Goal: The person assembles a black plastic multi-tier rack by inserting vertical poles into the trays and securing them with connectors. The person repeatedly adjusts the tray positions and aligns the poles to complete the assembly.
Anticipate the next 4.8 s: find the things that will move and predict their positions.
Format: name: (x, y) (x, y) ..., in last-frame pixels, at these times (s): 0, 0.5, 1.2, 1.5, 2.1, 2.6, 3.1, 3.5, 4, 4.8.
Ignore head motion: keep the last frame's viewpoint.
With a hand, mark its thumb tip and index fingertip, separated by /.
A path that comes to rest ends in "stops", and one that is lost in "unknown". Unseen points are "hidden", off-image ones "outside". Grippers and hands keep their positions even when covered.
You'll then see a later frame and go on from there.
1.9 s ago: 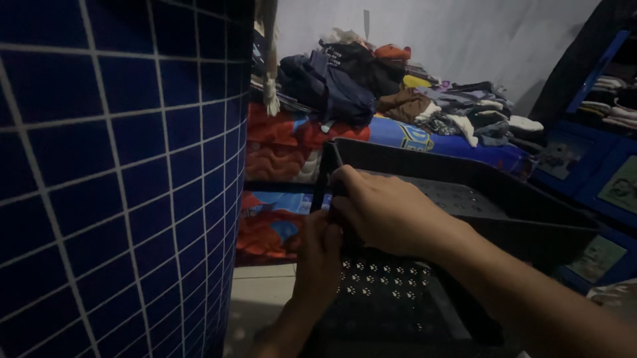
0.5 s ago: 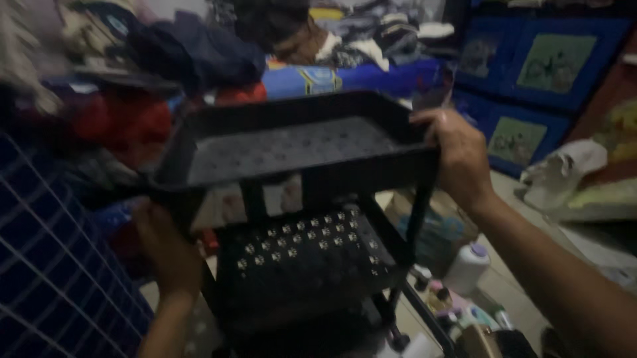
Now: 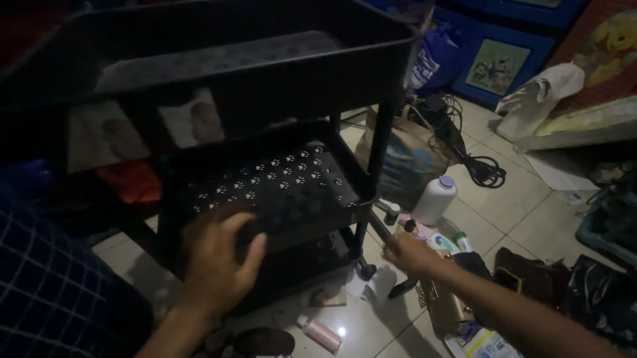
black U-shaped rack handle: (388, 242) (389, 236) (420, 124) outside outside outside outside outside stops
black multi-tier rack frame: (269, 199) (266, 196) (270, 183) stops
left hand: (264, 239)/(250, 211) (285, 229)/(269, 214) (288, 220)/(273, 216) (267, 127)/(255, 89) outside outside outside outside outside outside
right hand: (386, 256)/(390, 253) (408, 274)/(404, 261) (418, 168)/(424, 152) (546, 59)/(571, 35) outside outside outside outside outside outside

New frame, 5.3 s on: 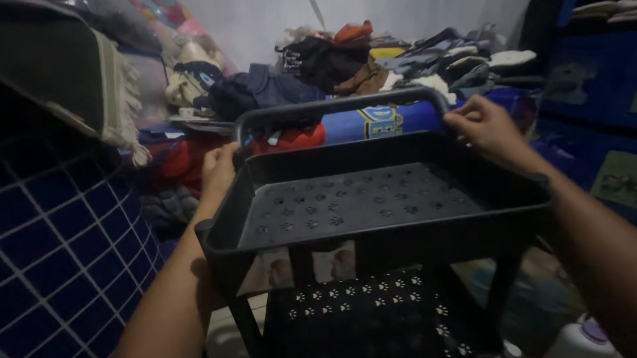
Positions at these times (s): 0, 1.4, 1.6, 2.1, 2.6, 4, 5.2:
black U-shaped rack handle: (340, 104) hidden hidden (362, 94) (362, 94) (336, 97) (335, 98)
black multi-tier rack frame: (363, 313) (367, 336) (364, 338) (378, 316) (378, 316) (368, 298) (371, 300)
left hand: (233, 143)/(236, 146) outside outside outside/(348, 339) (224, 134)/(224, 145) (250, 160)/(238, 165) (253, 158)/(233, 140)
right hand: (448, 119)/(456, 117) outside outside (483, 329)/(497, 293) (461, 107)/(459, 108) (437, 130)/(449, 126) (436, 128)/(450, 122)

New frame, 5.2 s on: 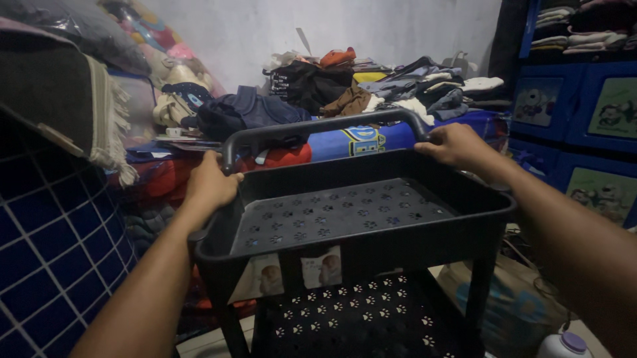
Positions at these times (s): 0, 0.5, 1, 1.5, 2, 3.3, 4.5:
black plastic tray with stickers: (348, 219) (355, 220) (351, 227) (341, 227) (346, 232) (363, 236) (367, 235)
black U-shaped rack handle: (323, 123) (320, 126) (326, 123) (322, 122) (324, 110) (308, 114) (326, 119)
black multi-tier rack frame: (358, 318) (347, 323) (349, 322) (346, 326) (346, 327) (336, 322) (344, 327)
left hand: (241, 176)/(221, 158) (244, 175)/(231, 171) (246, 185)/(233, 186) (242, 181)/(228, 179) (240, 189)/(225, 180) (252, 191)/(244, 189) (253, 188)/(218, 177)
right hand: (417, 149)/(430, 144) (423, 154)/(431, 149) (416, 153)/(432, 144) (409, 154)/(425, 153) (419, 151)/(429, 144) (229, 160)/(254, 171) (310, 149)/(329, 131)

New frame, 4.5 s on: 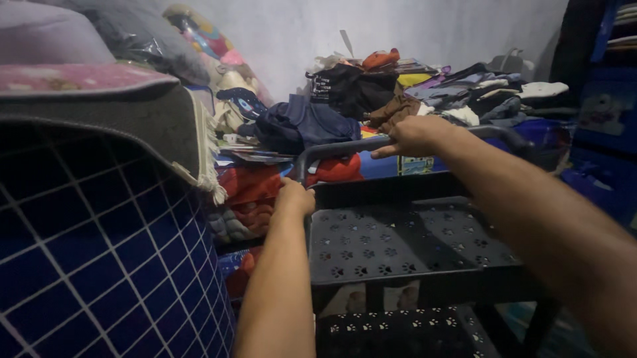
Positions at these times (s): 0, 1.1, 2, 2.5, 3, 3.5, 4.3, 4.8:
black plastic tray with stickers: (418, 244) (403, 239) (367, 239) (358, 252) (405, 231) (413, 243) (412, 246) (431, 252)
black U-shaped rack handle: (413, 139) (384, 108) (635, 323) outside hidden hidden hidden hidden
black multi-tier rack frame: (398, 333) (392, 336) outside outside outside outside outside outside
left hand: (310, 192)/(277, 180) (308, 160)/(286, 160) (300, 209)/(286, 205) (293, 201)/(279, 227) (280, 285)/(281, 252) (298, 290)/(301, 276) (290, 281)/(304, 282) (283, 279)/(294, 279)
right hand: (374, 160)/(390, 141) (377, 127)/(387, 106) (610, 313)/(634, 321) outside (570, 261)/(566, 251) (282, 326)/(305, 281) (282, 313)/(306, 286) outside/(405, 341)

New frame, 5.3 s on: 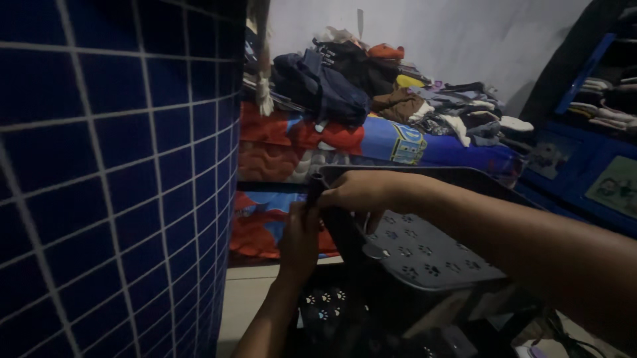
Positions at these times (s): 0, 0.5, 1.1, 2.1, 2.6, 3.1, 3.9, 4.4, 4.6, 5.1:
black plastic tray with stickers: (448, 249) (436, 252) (427, 230) (427, 230) (425, 209) (434, 208) (479, 196) (395, 208) (403, 211) (418, 210)
black multi-tier rack frame: (348, 318) (329, 313) (445, 334) (456, 308) (481, 323) (480, 313) (479, 298) (441, 287) (442, 288) (451, 288)
black rack pole: hidden hidden hidden (573, 244) (573, 244) (573, 244) (573, 244) (508, 247) (504, 239) (506, 231)
left hand: (314, 208)/(313, 209) (307, 216)/(309, 217) (287, 197)/(286, 186) (550, 233)/(555, 203) (596, 293)/(591, 274) (586, 289)/(582, 271) outside/(603, 257) (515, 198)/(493, 182) (510, 204)/(493, 193) (515, 203)/(507, 191)
right hand: (316, 197)/(324, 206) (320, 198)/(330, 206) (558, 171)/(549, 180) (536, 295)/(519, 282) (544, 291)/(530, 283) (536, 293)/(526, 283) (552, 292)/(523, 276) (504, 221)/(487, 214) (502, 216)/(486, 212) (506, 213)/(491, 208)

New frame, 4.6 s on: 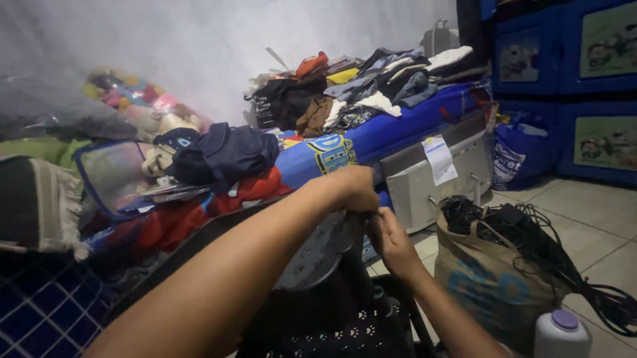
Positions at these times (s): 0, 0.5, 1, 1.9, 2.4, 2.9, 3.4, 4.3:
black plastic tray with stickers: (279, 264) (275, 265) (266, 259) (272, 182) (447, 146) (482, 226) (463, 315) (452, 308)
black multi-tier rack frame: (328, 336) (332, 335) (327, 349) (332, 354) outside outside (306, 354) (311, 356)
black rack pole: (383, 244) (378, 236) (379, 232) (391, 241) (385, 240) (378, 237) (369, 235) (364, 238)
left hand: (371, 204)/(362, 195) (368, 204)/(364, 190) (290, 301)/(261, 275) (253, 197)/(203, 218) (434, 48)/(410, 76) (450, 212)/(417, 154) (421, 323)/(415, 330) (413, 315)/(421, 336)
right hand: (375, 217)/(365, 217) (372, 216)/(363, 213) (371, 219)/(370, 215) (378, 217)/(373, 216) (435, 249)/(512, 149) (500, 278)/(529, 232) (474, 314)/(491, 299) (364, 249)/(376, 265)

